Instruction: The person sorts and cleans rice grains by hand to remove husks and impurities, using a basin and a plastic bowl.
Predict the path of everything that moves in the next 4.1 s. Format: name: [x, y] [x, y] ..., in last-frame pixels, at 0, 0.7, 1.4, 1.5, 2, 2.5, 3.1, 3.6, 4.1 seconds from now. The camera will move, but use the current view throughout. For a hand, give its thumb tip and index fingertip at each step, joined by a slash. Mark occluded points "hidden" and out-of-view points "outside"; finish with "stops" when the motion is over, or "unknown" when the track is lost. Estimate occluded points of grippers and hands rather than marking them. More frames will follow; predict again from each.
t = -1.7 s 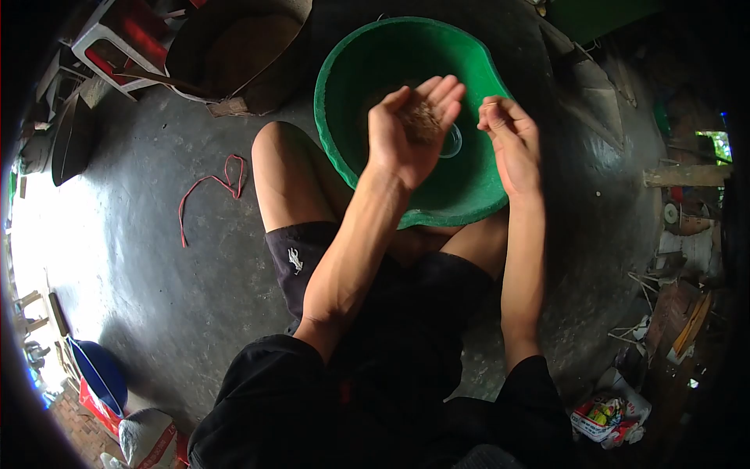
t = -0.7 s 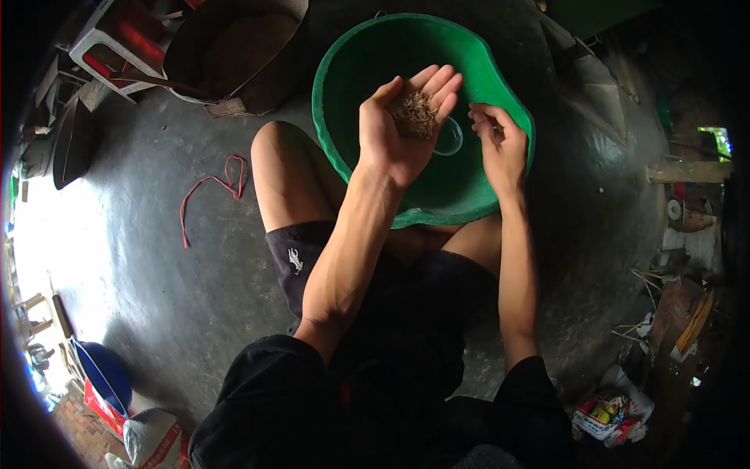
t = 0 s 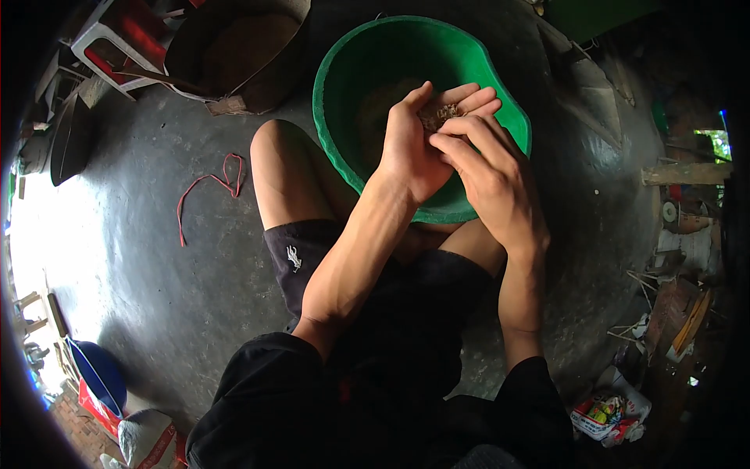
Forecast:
handful of rice grains: [438, 118] [442, 122] [452, 135] [451, 135] [401, 111] [384, 106] [388, 115] [390, 122] [389, 128]
left hand: [430, 88]/[480, 86] [433, 94]/[483, 93] [437, 97]/[482, 99] [436, 96]/[482, 98] [385, 79]/[426, 67] [368, 76]/[407, 60] unknown
right hand: [455, 156]/[441, 134] [449, 141]/[445, 131] [486, 119]/[476, 109] [487, 119]/[478, 109] [482, 122]/[473, 116] [469, 126]/[464, 122] [467, 129]/[459, 123] [380, 233]/[382, 228] [337, 299]/[330, 285]

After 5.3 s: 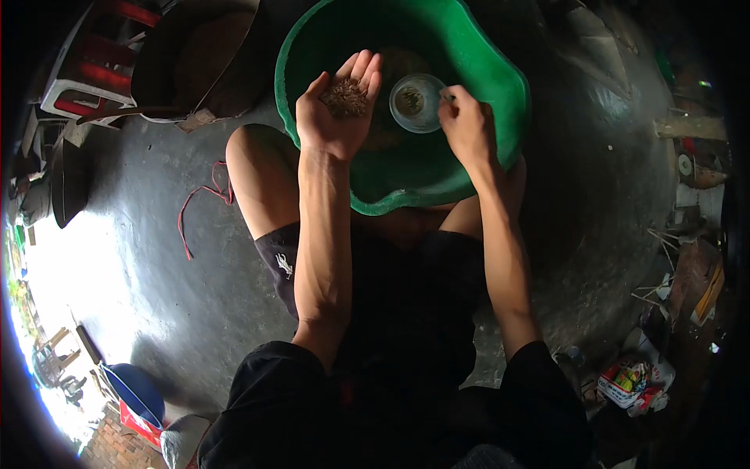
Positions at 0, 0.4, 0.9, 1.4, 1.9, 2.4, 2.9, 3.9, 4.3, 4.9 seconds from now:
handful of rice grains: [345, 97] [335, 96] [329, 96] [334, 94] [333, 94] [385, 94] [394, 99] [364, 95] [344, 94] [386, 100]
small clear plastic bowl: [418, 103] [473, 105] [469, 105] [412, 101] [417, 99] hidden hidden [403, 108] stops
left hand: [326, 74]/[359, 52] [314, 71]/[347, 46] [310, 72]/[343, 45] [317, 71]/[349, 45] [313, 68]/[347, 41] [361, 57]/[409, 27] [376, 61]/[426, 40] [344, 64]/[385, 40] [321, 64]/[360, 37] [368, 60]/[421, 41]
right hand: [442, 103]/[445, 96] [516, 112]/[520, 86] [513, 110]/[517, 83] [433, 103]/[432, 103] [435, 98]/[449, 97] [429, 106]/[424, 86] [428, 109]/[430, 102] [437, 94]/[438, 91] [436, 90]/[434, 87] [425, 106]/[421, 88]

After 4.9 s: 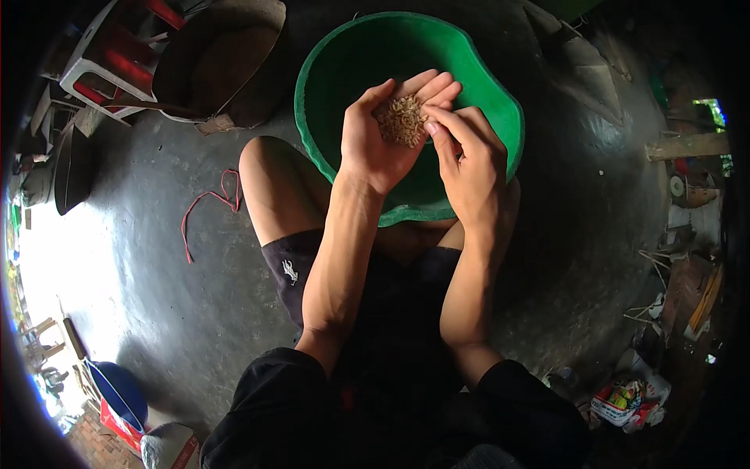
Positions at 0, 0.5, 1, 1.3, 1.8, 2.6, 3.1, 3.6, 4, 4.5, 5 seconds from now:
handful of rice grains: [401, 120] [408, 123] [376, 115] [356, 112] [371, 112] [425, 130] [393, 120] [387, 117] [417, 128] [419, 129] [397, 122]
left hand: [389, 83]/[433, 70] [400, 85]/[444, 77] [365, 82]/[403, 66] [341, 82]/[377, 62] [357, 81]/[397, 62] [421, 93]/[470, 88] [384, 85]/[426, 74] [373, 84]/[413, 70] [408, 90]/[454, 84] [407, 91]/[453, 85] [382, 88]/[421, 72]
right hand: [435, 125]/[432, 110] [438, 128]/[442, 122] [446, 115]/[448, 113] [443, 116]/[445, 116] [459, 108]/[460, 103] [444, 134]/[448, 127] [457, 111]/[459, 111] [453, 121]/[452, 115] [437, 131]/[436, 122] [441, 127]/[444, 123] [463, 117]/[463, 112]

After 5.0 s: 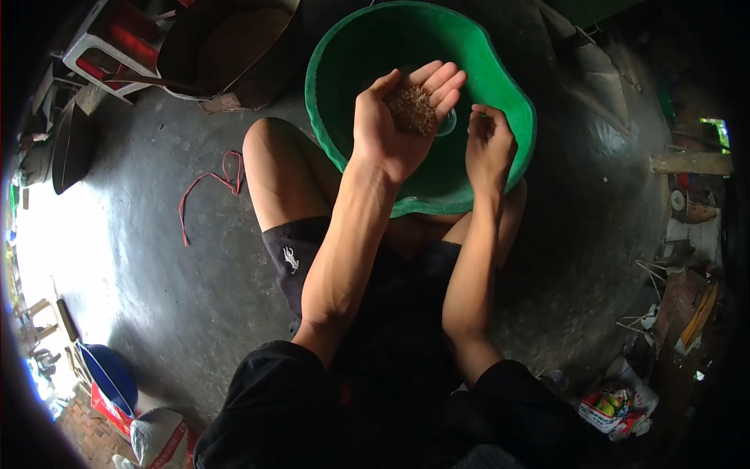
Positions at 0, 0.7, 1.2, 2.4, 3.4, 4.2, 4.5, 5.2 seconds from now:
handful of rice grains: [412, 110] [421, 110] [425, 113] [426, 114] [417, 110] [412, 109] [392, 101] [395, 102]
left hand: [399, 74]/[440, 62] [411, 71]/[458, 65] [417, 75]/[463, 71] [415, 77]/[460, 72] [410, 71]/[458, 68] [403, 71]/[448, 67] [380, 65]/[426, 58] [385, 65]/[430, 59]
right hand: [477, 111]/[478, 107] [448, 130]/[449, 118] [449, 125]/[454, 121] [454, 117]/[455, 112] [441, 127]/[442, 111] [464, 115]/[466, 112] [486, 113]/[487, 105] unknown

